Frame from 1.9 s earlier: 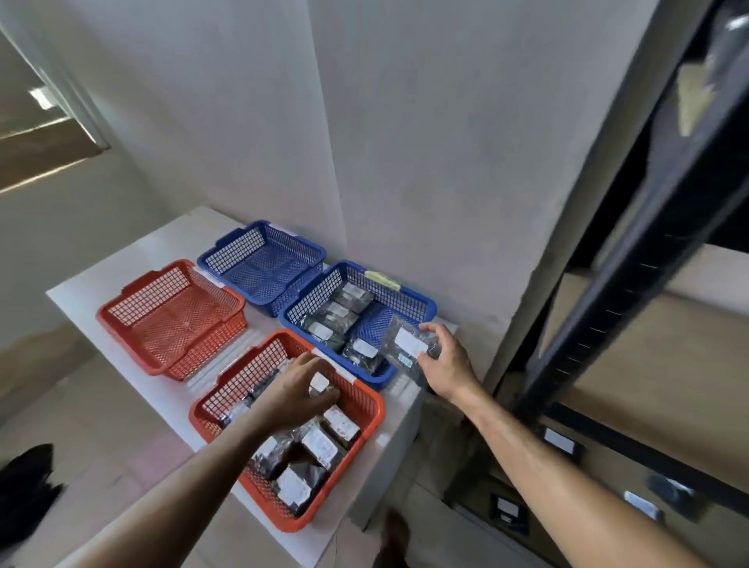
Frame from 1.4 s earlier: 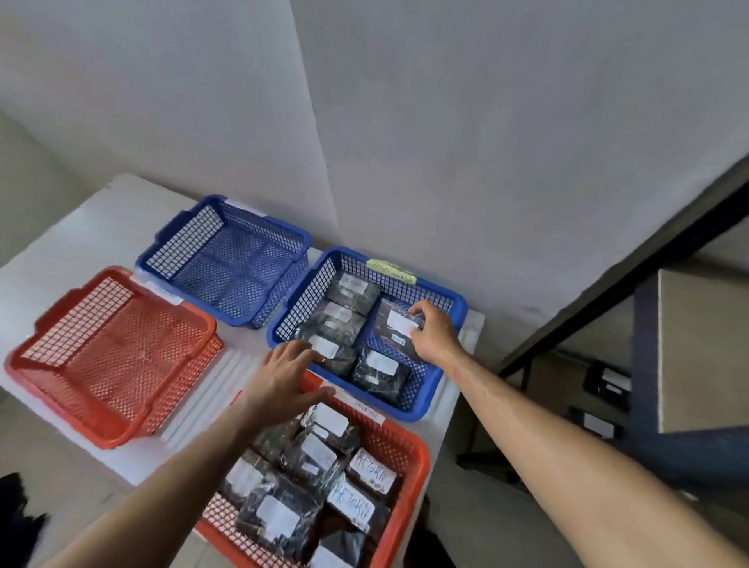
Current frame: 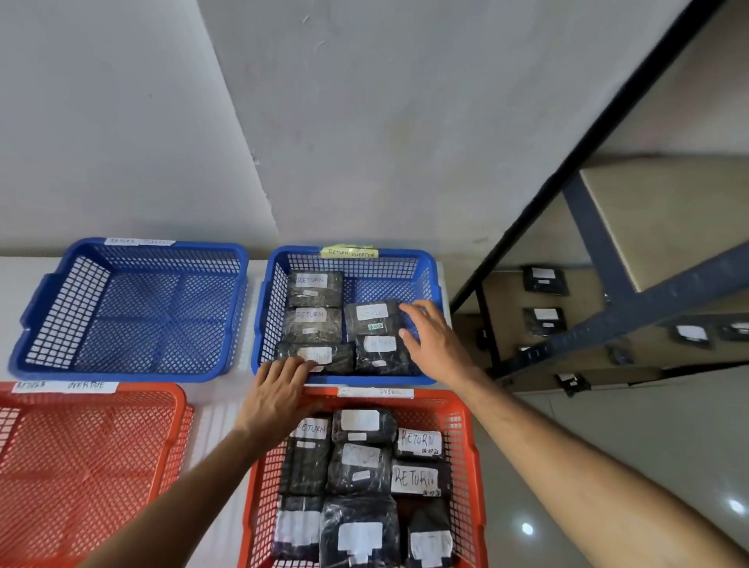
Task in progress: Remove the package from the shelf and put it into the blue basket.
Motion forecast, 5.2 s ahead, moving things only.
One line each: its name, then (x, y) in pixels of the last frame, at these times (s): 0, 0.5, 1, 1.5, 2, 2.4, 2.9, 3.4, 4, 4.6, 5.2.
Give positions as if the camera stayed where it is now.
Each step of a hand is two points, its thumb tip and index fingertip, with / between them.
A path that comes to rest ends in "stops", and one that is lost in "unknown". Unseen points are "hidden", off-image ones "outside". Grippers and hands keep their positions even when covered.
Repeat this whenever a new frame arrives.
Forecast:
flat black package with blue RETURN label: hidden outside outside outside outside outside outside outside (732, 427) (446, 315) (382, 281)
left hand: (328, 398)/(308, 369) (533, 421)/(517, 354) outside outside outside outside outside outside outside/(664, 449) (442, 432)/(393, 401) (331, 386)/(313, 368)
right hand: (402, 329)/(403, 304) (582, 369)/(577, 336) outside outside outside outside outside outside outside (477, 329)/(476, 307) (398, 281)/(399, 287)

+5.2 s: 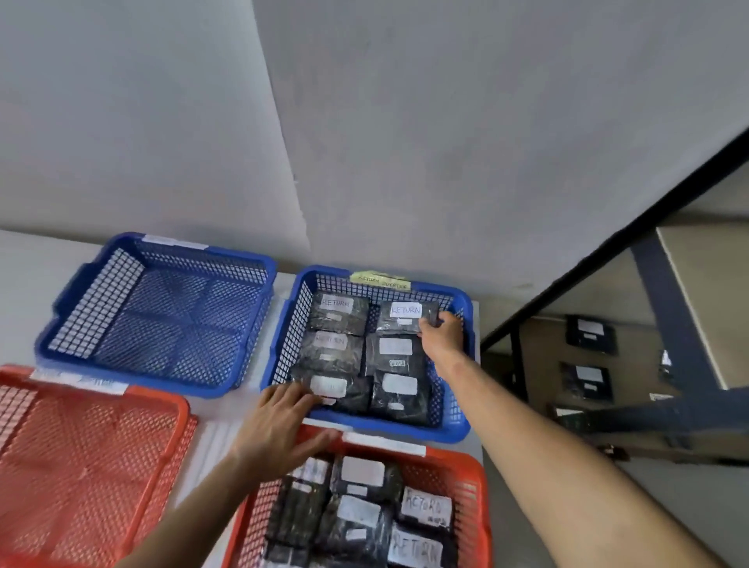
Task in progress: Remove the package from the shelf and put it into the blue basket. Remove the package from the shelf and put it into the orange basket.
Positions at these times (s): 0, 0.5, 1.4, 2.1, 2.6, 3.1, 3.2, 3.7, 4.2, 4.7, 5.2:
small black package with large white label: (570, 415) (570, 415) (570, 415) (570, 415) (570, 415) (570, 415) (570, 415) (576, 424) (663, 489) outside outside
left hand: (336, 428)/(320, 402) (334, 425)/(319, 412) (337, 427)/(321, 414) (335, 426)/(320, 411) (494, 498)/(486, 429) (720, 486)/(637, 431) (720, 465)/(634, 409) (645, 409)/(648, 415) (685, 497)/(641, 439) outside outside
right hand: (425, 320)/(425, 326) (405, 319)/(417, 322) (398, 354)/(428, 353) (406, 384)/(426, 364) (535, 477)/(544, 446) (701, 509)/(695, 496) (684, 493)/(676, 484) (571, 422)/(581, 415) (653, 487)/(653, 482) outside outside

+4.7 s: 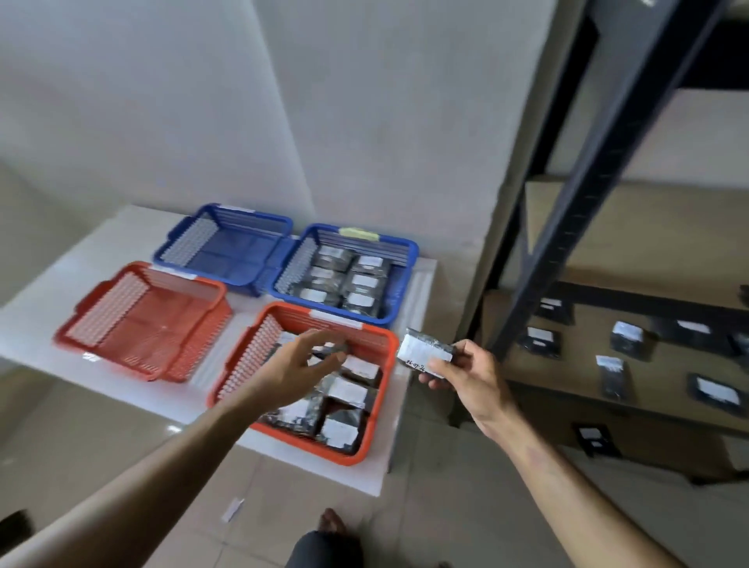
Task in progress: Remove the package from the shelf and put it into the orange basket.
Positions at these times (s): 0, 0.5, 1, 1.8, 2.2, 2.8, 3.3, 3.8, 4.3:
small black package with large white label: (425, 354) (213, 329) (101, 332) (104, 344) stops
left hand: (346, 354)/(350, 343) (99, 325)/(105, 318) (48, 317)/(54, 313) (63, 311)/(83, 317) (52, 296)/(75, 279) (175, 322)/(196, 274) (361, 389)/(384, 329) (522, 344)/(507, 325) (535, 340)/(515, 310)
right hand: (431, 365)/(441, 358) (216, 336)/(219, 318) (103, 335)/(109, 321) (105, 344)/(114, 335) (107, 326)/(122, 313) (209, 342)/(242, 322) (414, 417)/(464, 401) (587, 420)/(617, 409) (577, 368)/(592, 361)

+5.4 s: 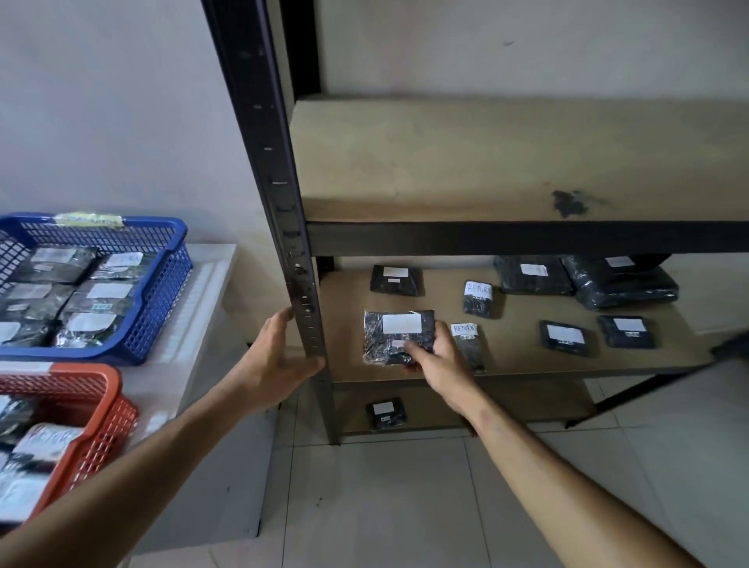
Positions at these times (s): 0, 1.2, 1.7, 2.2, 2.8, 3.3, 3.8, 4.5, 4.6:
crinkled black package with two white labels: (398, 336) outside outside outside outside outside stops
left hand: (320, 361)/(302, 312) outside outside outside outside outside outside (234, 291)/(259, 289) (252, 278)/(269, 276)
right hand: (405, 341)/(421, 323) outside outside outside outside outside outside (397, 425)/(451, 394) (411, 386)/(451, 370)

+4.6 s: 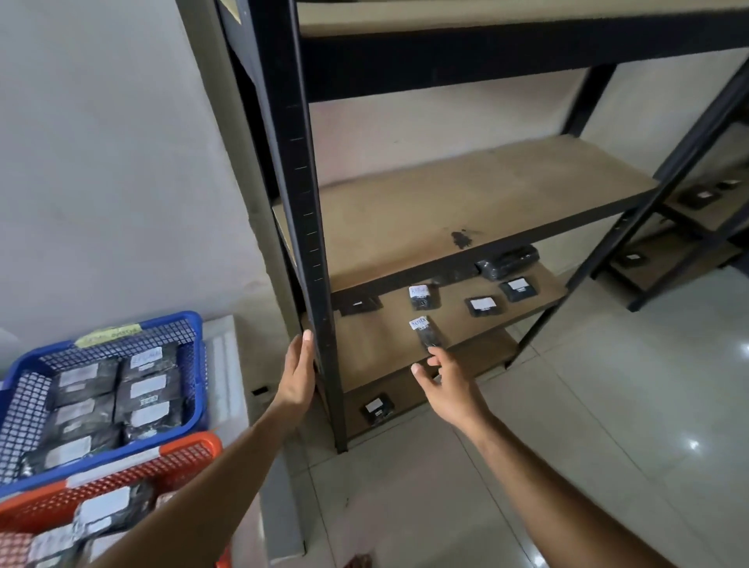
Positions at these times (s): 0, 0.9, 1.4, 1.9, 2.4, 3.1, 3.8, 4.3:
square black package with two white labels: (359, 305) (357, 302) (363, 312) (399, 341) (236, 432) outside outside outside
left hand: (308, 336)/(299, 331) (323, 337)/(316, 355) (324, 335)/(323, 351) (350, 363)/(314, 361) (80, 567)/(47, 541) outside outside outside
right hand: (415, 365)/(430, 349) (362, 309)/(377, 301) (373, 319)/(372, 311) (421, 338)/(417, 336) (264, 439)/(258, 425) outside outside outside

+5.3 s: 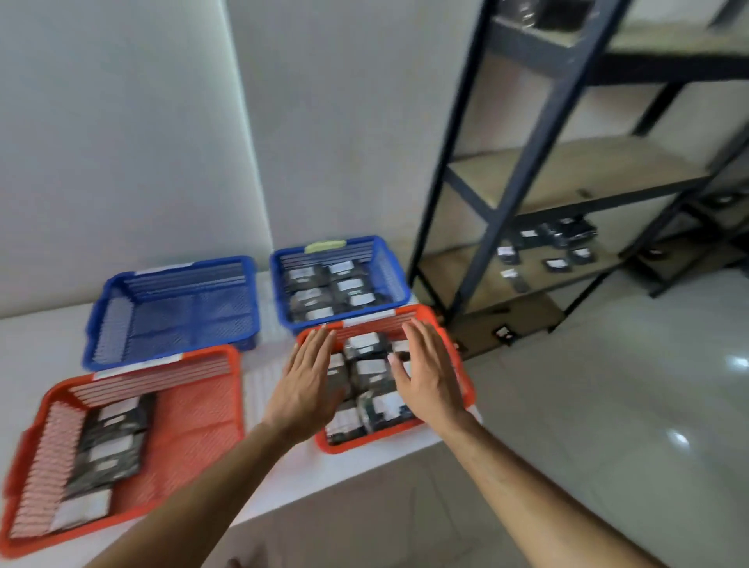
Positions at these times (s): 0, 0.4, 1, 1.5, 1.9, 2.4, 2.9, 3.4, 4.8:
narrow black package with RETURN label: (515, 280) (515, 280) (515, 280) (515, 280) (515, 278) (566, 264) (564, 260) (423, 333) (167, 463)
left hand: (345, 382)/(329, 329) (501, 337)/(476, 296) (565, 266)/(560, 245) (544, 227)/(548, 199) (544, 218)/(545, 199) (553, 233)/(553, 204) (551, 284)/(539, 248) (386, 407)/(359, 368) (104, 530)/(84, 528)
right hand: (395, 357)/(410, 328) (570, 331)/(585, 309) (597, 278)/(601, 271) (550, 275)/(552, 274) (521, 282)/(525, 280) (580, 263)/(573, 262) (585, 264)/(581, 260) (444, 345)/(434, 316) (157, 470)/(171, 436)

